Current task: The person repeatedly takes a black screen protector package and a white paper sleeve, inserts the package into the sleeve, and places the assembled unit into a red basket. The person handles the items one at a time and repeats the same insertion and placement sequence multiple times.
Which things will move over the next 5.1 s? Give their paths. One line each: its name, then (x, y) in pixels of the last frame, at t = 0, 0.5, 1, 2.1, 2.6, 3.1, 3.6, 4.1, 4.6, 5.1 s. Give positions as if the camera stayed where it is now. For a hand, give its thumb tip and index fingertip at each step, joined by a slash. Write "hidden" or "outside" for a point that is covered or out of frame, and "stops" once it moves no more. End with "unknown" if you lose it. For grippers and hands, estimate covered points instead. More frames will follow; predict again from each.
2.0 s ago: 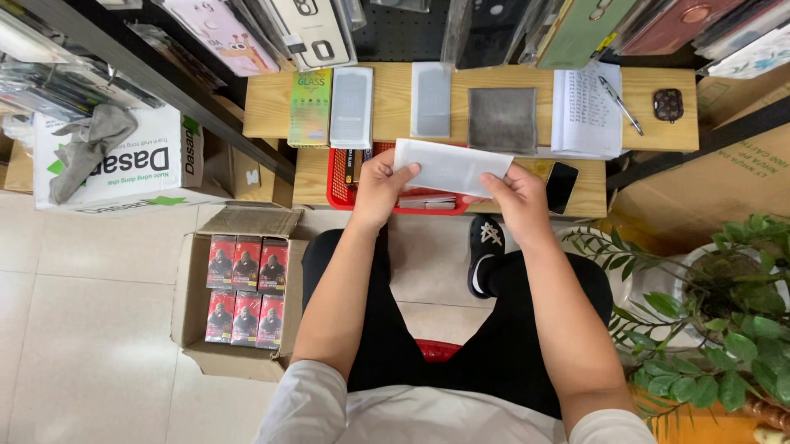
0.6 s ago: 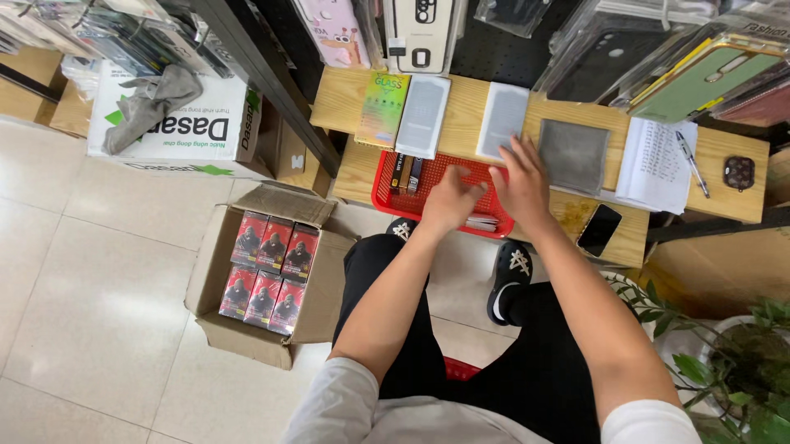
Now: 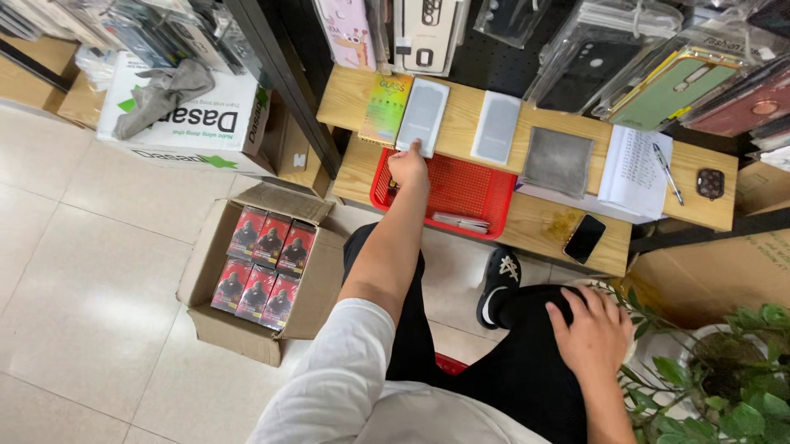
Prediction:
white paper sleeve: (422, 117) (435, 149) (502, 264) (480, 294) (469, 289) (509, 372) (486, 353) (472, 323) (466, 311) (453, 295)
black HD screen protector: hidden hidden hidden (482, 279) (469, 267) (522, 334) (530, 298) (487, 319) (482, 314) (465, 291)
left hand: (415, 140)/(408, 155) (428, 173)/(420, 176) (466, 287)/(461, 262) (498, 294)/(498, 294) (490, 282)/(495, 278) (527, 368)/(535, 355) (499, 305)/(533, 330) (481, 277)/(518, 303) (481, 275)/(506, 288) (456, 244)/(491, 261)
right hand: (552, 304)/(564, 290) (549, 309)/(577, 290) (484, 281)/(476, 280) (466, 318)/(467, 313) (466, 316)/(465, 313) (557, 334)/(529, 282) (582, 285)/(558, 253) (546, 296)/(524, 258) (498, 316)/(506, 273) (445, 349)/(437, 312)

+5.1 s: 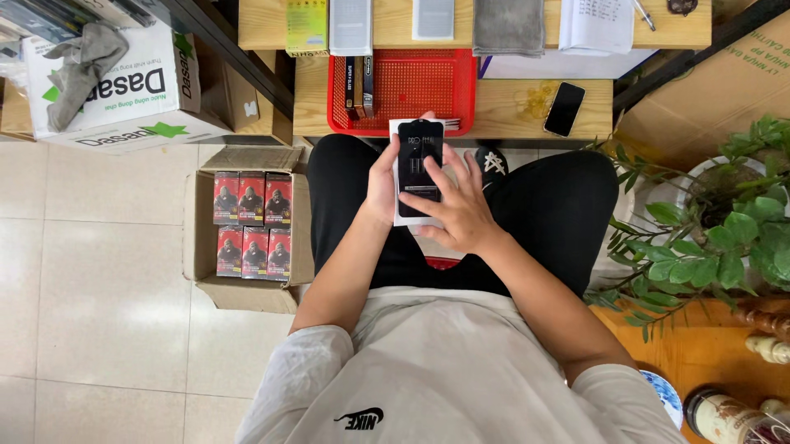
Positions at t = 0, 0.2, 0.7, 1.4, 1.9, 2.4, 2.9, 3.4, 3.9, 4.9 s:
white paper sleeve: (409, 176) (398, 171) (427, 193) (399, 173) (421, 194) (429, 200) (427, 196) (425, 190) (412, 174) (394, 163)
black HD screen protector: (420, 169) (410, 162) (442, 189) (413, 165) (435, 190) (443, 199) (442, 194) (442, 187) (418, 173) (406, 154)
left hand: (397, 121)/(439, 131) (385, 128)/(425, 114) (424, 153)/(463, 169) (389, 128)/(421, 114) (424, 151)/(454, 158) (435, 166)/(460, 178) (433, 151)/(454, 156) (429, 145)/(452, 153) (403, 137)/(438, 140) (373, 126)/(393, 101)
right hand: (415, 233)/(398, 199) (406, 249)/(389, 215) (441, 206)/(425, 172) (410, 250)/(391, 212) (433, 212)/(416, 176) (462, 187)/(454, 143) (452, 187)/(452, 142) (455, 179)/(467, 132) (438, 225)/(428, 179) (424, 238)/(411, 203)

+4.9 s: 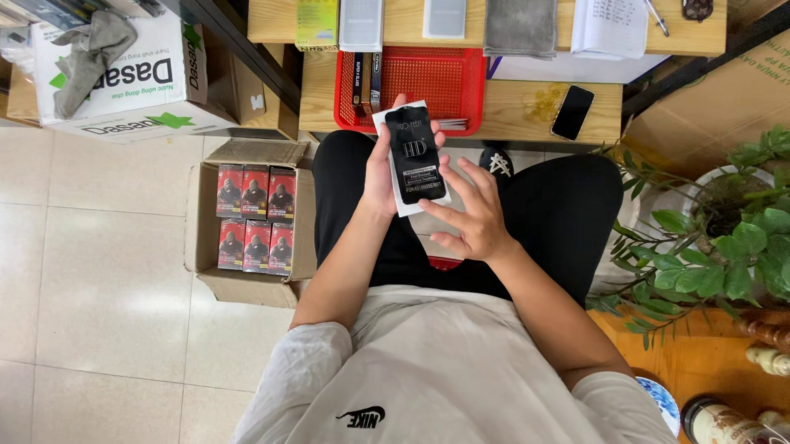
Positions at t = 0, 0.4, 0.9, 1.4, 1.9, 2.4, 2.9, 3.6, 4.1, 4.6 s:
white paper sleeve: (402, 163) (410, 171) (404, 167) (440, 197) (445, 196) (450, 179) (438, 173) stops
black HD screen protector: (415, 154) (427, 163) (420, 160) (457, 192) (457, 192) (462, 186) (515, 178) (506, 181) stops
left hand: (383, 124)/(403, 100) (395, 131)/(417, 111) (393, 127)/(411, 106) (442, 157)/(458, 136) (474, 182)/(470, 135) (485, 203)/(467, 130) (449, 162)/(449, 136) (452, 164)/(455, 143) stops
right hand: (431, 239)/(419, 203) (425, 245)/(414, 211) (439, 252)/(423, 215) (468, 200)/(453, 163) (477, 193)/(464, 154) (468, 187)/(468, 147) (560, 147)/(510, 125) (551, 149)/(506, 127) (546, 151)/(513, 127) (547, 152)/(514, 127)

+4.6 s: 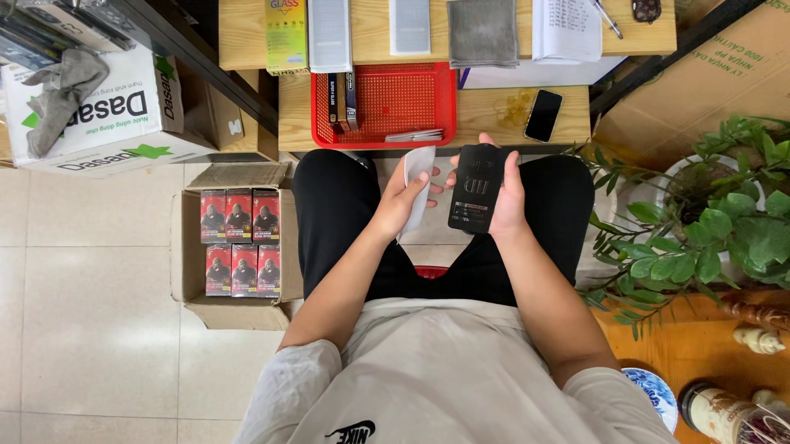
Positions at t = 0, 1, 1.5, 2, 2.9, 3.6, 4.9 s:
white paper sleeve: (417, 187) (415, 190) (432, 173) (410, 102) (413, 117) (428, 138) (441, 121)
black HD screen protector: (478, 189) (475, 186) (444, 164) (429, 82) (425, 99) (442, 120) (531, 70)
left hand: (425, 173)/(427, 153) (421, 172)/(424, 151) (447, 180)/(436, 142) (401, 52)/(452, 56) (408, 72)/(429, 86) (429, 82)/(464, 100) (444, 113)/(425, 121)
right hand: (516, 157)/(483, 136) (511, 151)/(477, 132) (450, 158)/(459, 128) (465, 81)/(469, 36) (430, 123)/(405, 89) (468, 104)/(426, 69) (594, 27)/(531, 9)

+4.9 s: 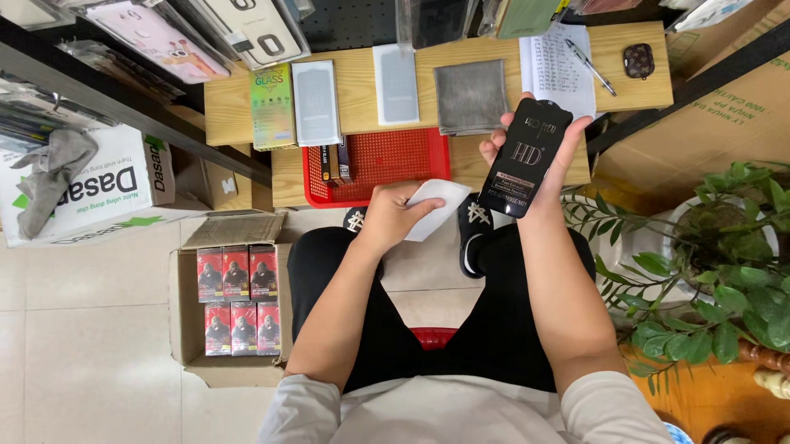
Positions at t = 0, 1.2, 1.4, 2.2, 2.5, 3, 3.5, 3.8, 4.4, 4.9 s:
white paper sleeve: (434, 208) (442, 244) (447, 244) (428, 210) (413, 190) (425, 157) (428, 158) (424, 158) (416, 159) (430, 162)
black HD screen protector: (525, 158) (503, 165) (491, 171) hidden hidden hidden hidden hidden hidden hidden
left hand: (437, 200)/(418, 209) (461, 242)/(448, 239) (464, 239)/(454, 236) (441, 193)/(437, 186) (421, 169)/(414, 164) (415, 168)/(388, 152) (414, 163)/(398, 155) (398, 159)/(397, 153) (383, 163)/(362, 127) (420, 171)/(402, 153)
right hand: (588, 121)/(520, 97) (560, 127)/(492, 109) (544, 133)/(484, 111) (458, 162)/(437, 166) (418, 196)/(420, 181) (434, 163)/(455, 149) (437, 162)/(460, 149) (451, 160)/(457, 146) (442, 165)/(443, 148) (429, 170)/(463, 154)

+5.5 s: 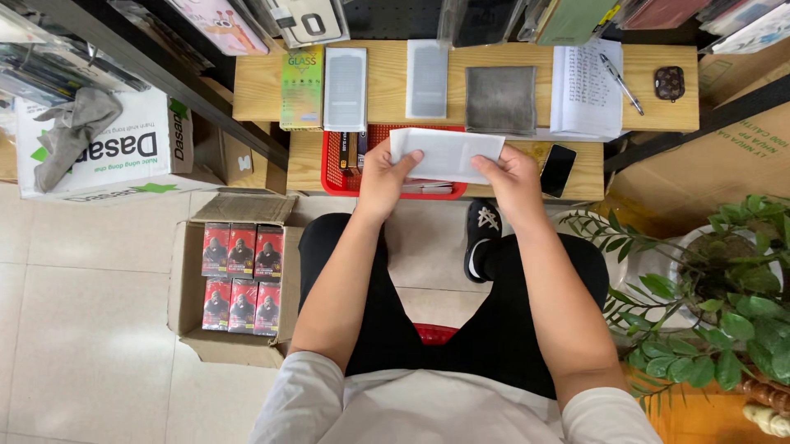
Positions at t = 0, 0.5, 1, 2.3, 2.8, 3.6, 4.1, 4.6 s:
white paper sleeve: (446, 155) (427, 114) (404, 68) (429, 63) stops
white paper sleeve: (346, 89) (346, 89) (346, 89) (347, 107) (426, 97) (440, 105) (427, 141) (434, 156)
left hand: (422, 151)/(422, 142) (429, 158)/(415, 138) (431, 171)/(428, 156) (350, 136)/(349, 143) (422, 147)/(409, 136) (447, 158)/(434, 127) (424, 142)/(428, 118) (428, 139)/(447, 136)
right hand: (472, 156)/(474, 149) (461, 134)/(459, 120) (421, 122)/(423, 98) (479, 131)/(485, 112) (484, 113)/(495, 113) (508, 152)/(500, 149) (436, 185)/(436, 196) (438, 190)/(437, 191)

